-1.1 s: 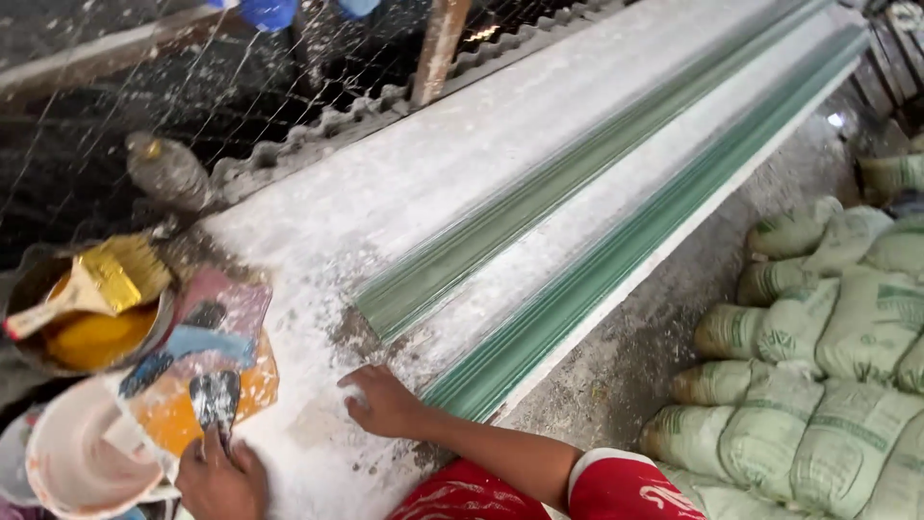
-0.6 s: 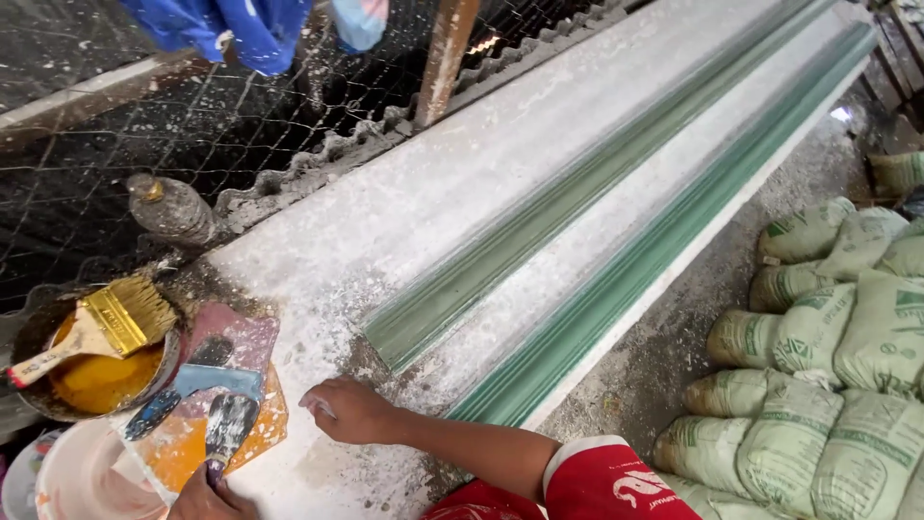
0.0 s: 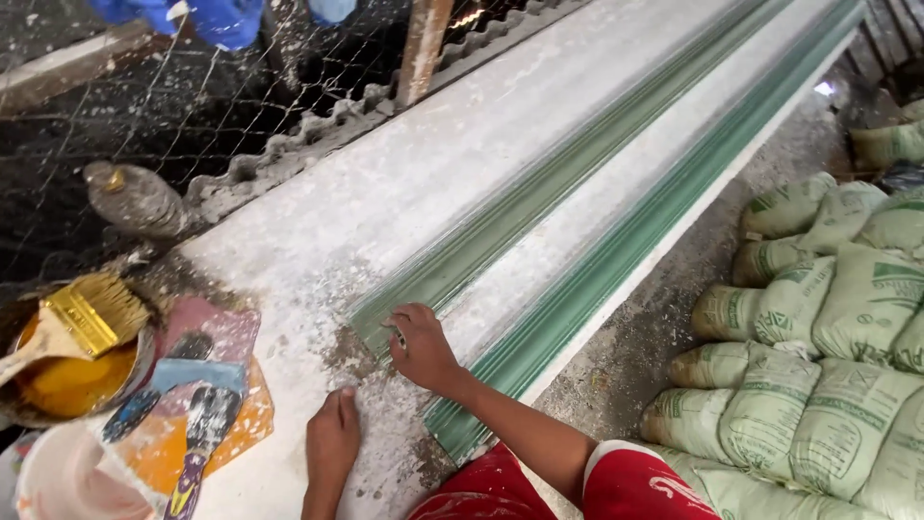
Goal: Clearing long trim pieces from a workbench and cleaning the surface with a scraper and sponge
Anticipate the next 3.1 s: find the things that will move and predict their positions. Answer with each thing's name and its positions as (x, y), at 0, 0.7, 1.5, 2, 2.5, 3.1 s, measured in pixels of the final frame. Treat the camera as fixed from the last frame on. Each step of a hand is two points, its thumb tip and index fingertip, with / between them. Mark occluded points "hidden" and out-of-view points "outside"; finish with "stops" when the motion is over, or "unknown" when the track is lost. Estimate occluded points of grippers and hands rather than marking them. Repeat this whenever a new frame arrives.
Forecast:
wide paintbrush with wooden handle: (69, 326) (69, 326) (69, 326) (69, 326) (69, 326) outside
left hand: (345, 395)/(351, 393) (374, 343)/(371, 369) (384, 426)/(390, 413) (352, 453)/(327, 413) (44, 356)/(10, 379) (13, 361)/outside
right hand: (391, 337)/(386, 323) (407, 353)/(398, 320) (410, 380)/(428, 400) (315, 414)/(277, 448) (292, 404)/(280, 395) (291, 422)/(278, 398)

